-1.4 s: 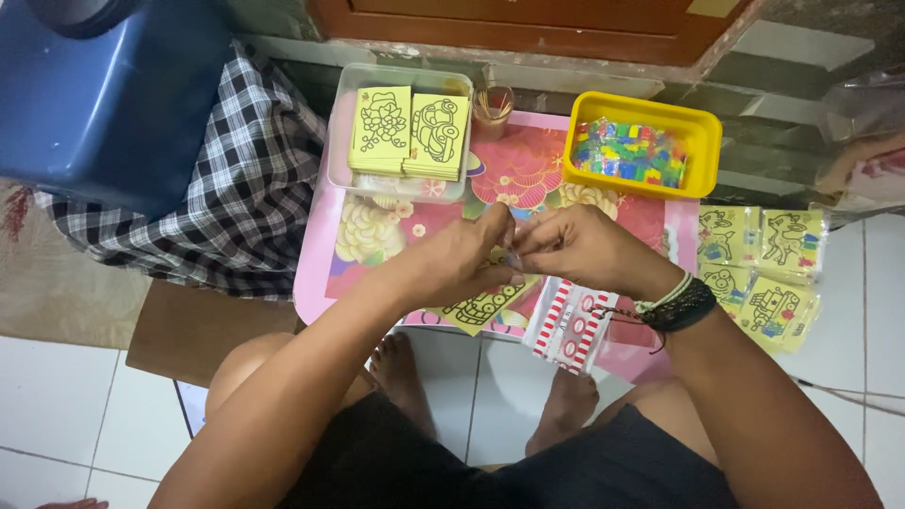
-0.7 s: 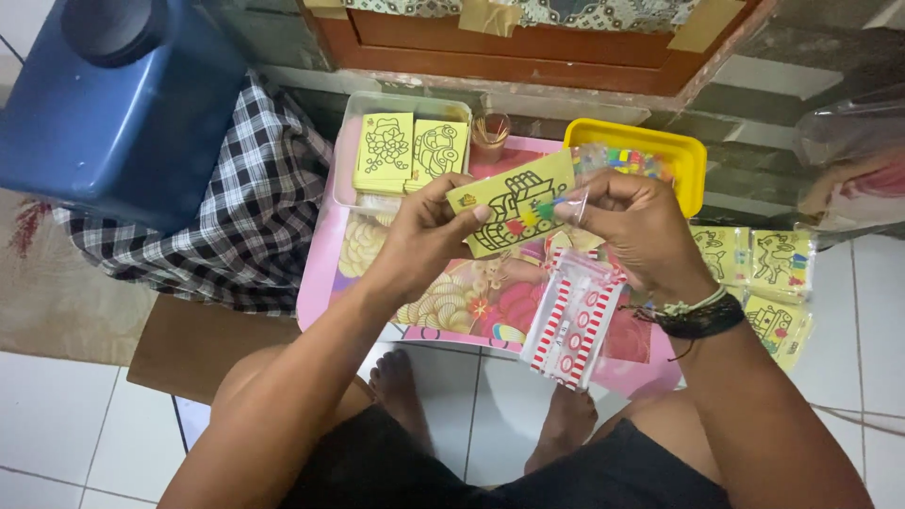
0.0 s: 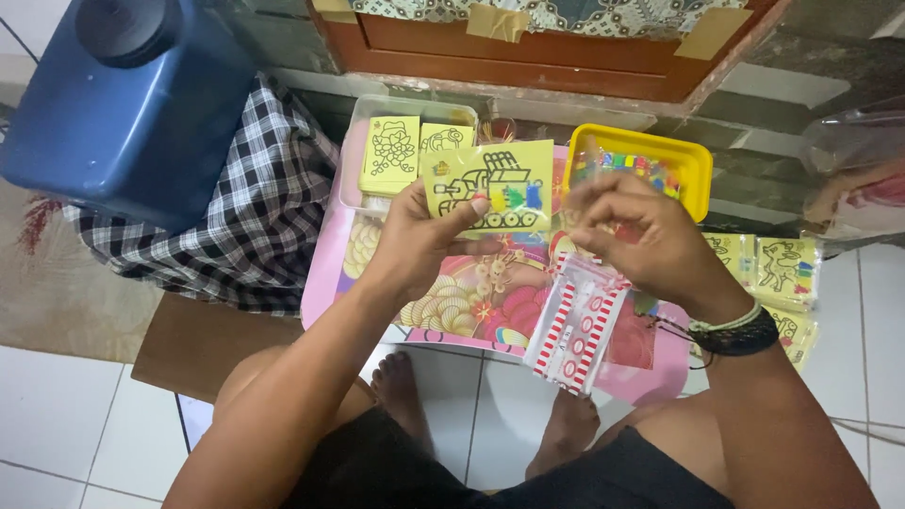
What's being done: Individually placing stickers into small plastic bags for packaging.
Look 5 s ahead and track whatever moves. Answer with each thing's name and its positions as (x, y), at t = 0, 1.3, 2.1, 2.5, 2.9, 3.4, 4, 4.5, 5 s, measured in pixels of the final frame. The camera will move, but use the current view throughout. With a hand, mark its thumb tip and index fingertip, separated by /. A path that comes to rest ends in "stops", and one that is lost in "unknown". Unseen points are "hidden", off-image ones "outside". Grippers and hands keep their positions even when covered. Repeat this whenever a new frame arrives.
clear bag with yellow ship sticker card: (491, 188) (503, 201) (499, 194) (510, 203) (505, 206) (500, 202) (497, 199) (441, 141) (409, 129)
left hand: (482, 202)/(473, 189) (490, 218)/(499, 201) (500, 234)/(428, 112) (495, 253)/(486, 202) (495, 256)/(487, 207) (481, 240)/(490, 161) (476, 237)/(486, 161) (423, 186)/(417, 106) (398, 176)/(378, 89)
right hand: (567, 241)/(574, 241) (535, 269)/(525, 224) (549, 210)/(541, 212) (550, 219)/(541, 224) (543, 214)/(540, 210) (540, 223)/(543, 210) (543, 211)/(550, 208) (567, 165)/(561, 155) (517, 117)/(519, 116)

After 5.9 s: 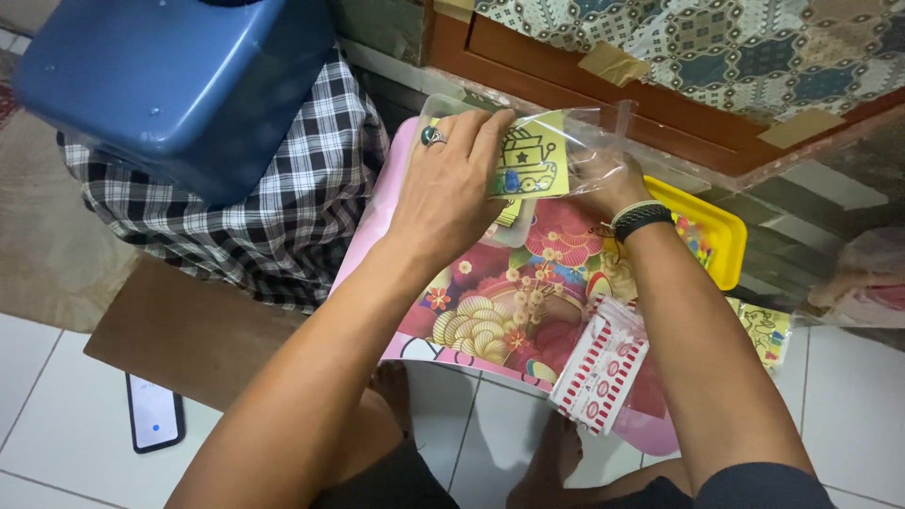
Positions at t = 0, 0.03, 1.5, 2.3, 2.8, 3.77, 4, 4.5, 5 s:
clear bag with yellow ship sticker card: (526, 157) (526, 157) (537, 175) (636, 293) (614, 294) (625, 270) (602, 311) (595, 304) (596, 317)
wooden toothpick: hidden hidden (680, 186) (648, 288) hidden hidden hidden hidden hidden
left hand: (489, 199)/(508, 110) (489, 199)/(507, 111) (505, 216)/(528, 135) (636, 343)/(659, 234) (597, 285)/(595, 271) (600, 286)/(588, 250) (603, 304)/(598, 274) (607, 296)/(598, 266) (604, 268)/(603, 274)
right hand: (563, 176)/(567, 154) (558, 176)/(564, 156) (717, 202)/(713, 191) (656, 297)/(656, 286) (646, 305)/(648, 293) (692, 270)/(689, 263) (658, 286)/(653, 273) (652, 282)/(647, 277) (640, 285)/(631, 284)

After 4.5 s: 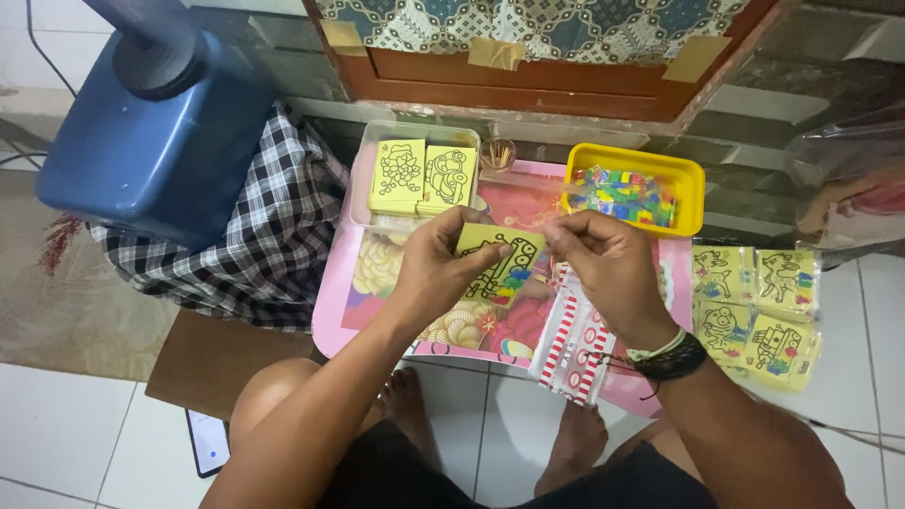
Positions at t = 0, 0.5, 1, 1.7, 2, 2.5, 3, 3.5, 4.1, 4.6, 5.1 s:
clear bag with yellow ship sticker card: (501, 263) (502, 274) (511, 274) (502, 261) (500, 253) (504, 263) (533, 227) (786, 321) (732, 327) (738, 323) (775, 332)
left hand: (508, 254)/(498, 229) (493, 229)/(498, 235) (488, 250)/(518, 237) (493, 258)/(506, 219) (479, 253)/(489, 234) (480, 247)/(483, 234) (487, 218)/(486, 203) (502, 221)/(502, 211) (539, 239)/(541, 230) (535, 238)/(539, 229) (507, 236)/(506, 228)
right hand: (547, 233)/(545, 230) (540, 238)/(534, 240) (556, 227)/(552, 226) (537, 249)/(535, 220) (533, 250)/(530, 240) (539, 232)/(539, 232) (558, 218)/(566, 208) (812, 325)/(821, 322) (759, 333)/(761, 330) (762, 326)/(789, 323) (775, 233)/(778, 227)

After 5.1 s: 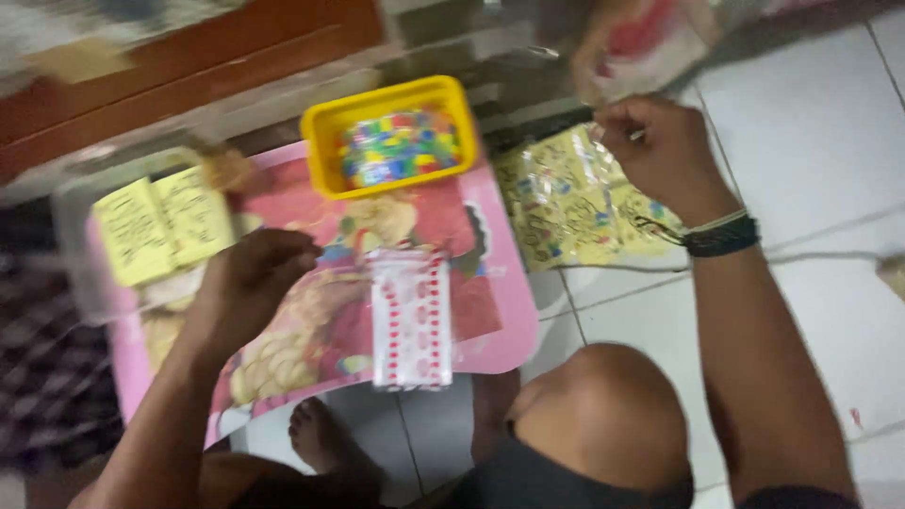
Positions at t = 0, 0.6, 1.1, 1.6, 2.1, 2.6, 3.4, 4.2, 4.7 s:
small clear plastic bag: hidden hidden hidden hidden (450, 254) (443, 253) (466, 190) (285, 259) (248, 240)
left hand: (307, 265)/(309, 252) (220, 281)/(217, 261) (228, 295)/(232, 274) (337, 284)/(340, 263) (439, 342)/(454, 308) (438, 339)/(455, 305) (452, 351)/(444, 292) (333, 269)/(290, 208) (265, 243)/(263, 220)
right hand: (601, 133)/(603, 124) (272, 224)/(260, 222) (455, 261)/(454, 236) (463, 270)/(468, 236) (463, 231)/(462, 235) (454, 240)/(449, 201) (467, 144)/(468, 148) (341, 283)/(347, 292) (367, 267)/(363, 267)

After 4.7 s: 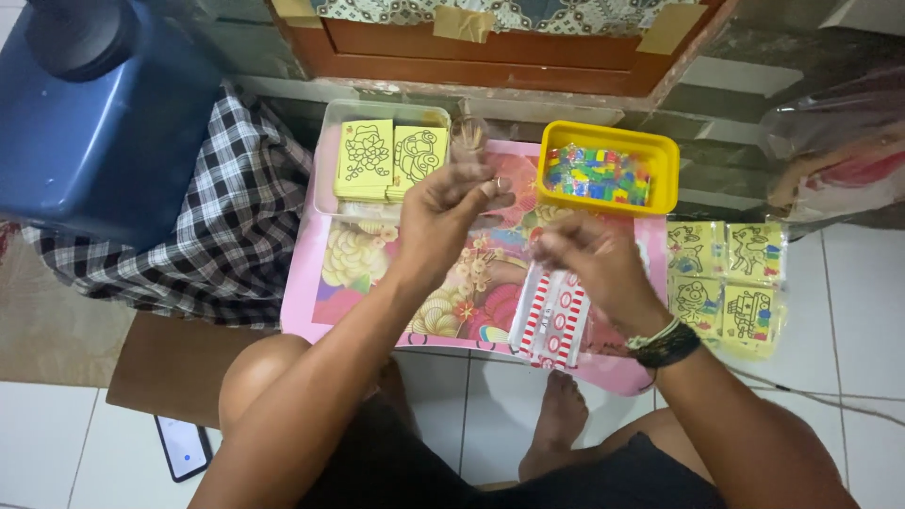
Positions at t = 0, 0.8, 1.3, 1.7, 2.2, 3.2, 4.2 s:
small clear plastic bag: (478, 177) (529, 268) (522, 243) (530, 251) (520, 264) (515, 265) (331, 229)
left hand: (495, 184)/(493, 167) (525, 278)/(541, 268) (505, 237)/(506, 230) (524, 217)/(524, 226) (507, 251)/(528, 189) (500, 266)/(503, 262) (316, 258)/(323, 258)
right hand: (547, 234)/(541, 233) (570, 238)/(562, 229) (552, 256)/(544, 242) (579, 220)/(531, 217) (533, 275)/(532, 259) (533, 274)/(535, 272) (383, 171)/(412, 159)

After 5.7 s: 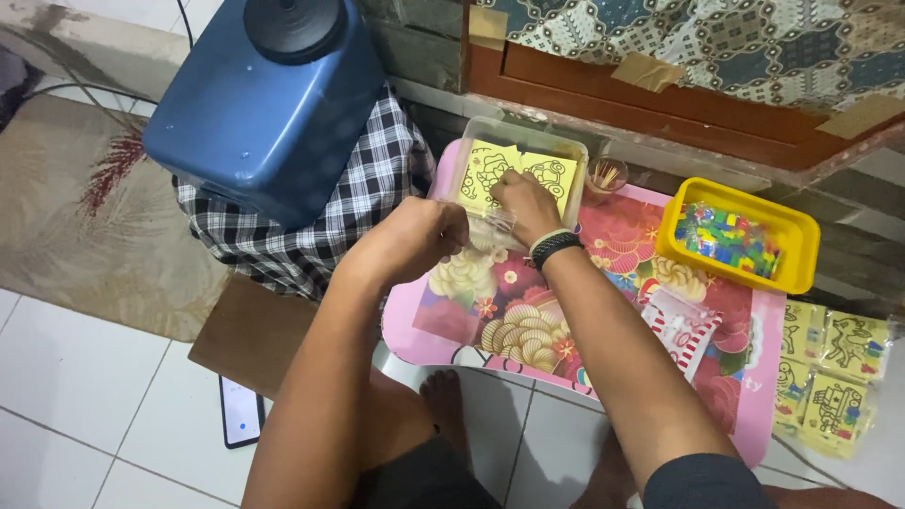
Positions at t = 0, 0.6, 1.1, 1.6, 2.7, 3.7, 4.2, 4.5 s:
small clear plastic bag: (485, 233) (492, 241) (589, 278) (643, 309) (615, 316) (597, 322) (602, 325) (596, 336)
yellow flower sticker card: (488, 175) (514, 185) (713, 214) (724, 255) (634, 310) (611, 326) (617, 328) (609, 345)
left hand: (450, 246)/(458, 245) (460, 241)/(468, 240) (553, 276)/(560, 274) (616, 292)/(627, 284) (630, 289)/(640, 238) (621, 295)/(632, 247) (609, 305)/(658, 222) (600, 316)/(617, 287)
right hand: (493, 208)/(493, 199) (557, 180)/(554, 174) (762, 237)/(772, 217) (755, 259)/(759, 245) (663, 299)/(659, 279) (635, 316)/(632, 296) (639, 304)/(633, 287) (635, 308)/(624, 295)

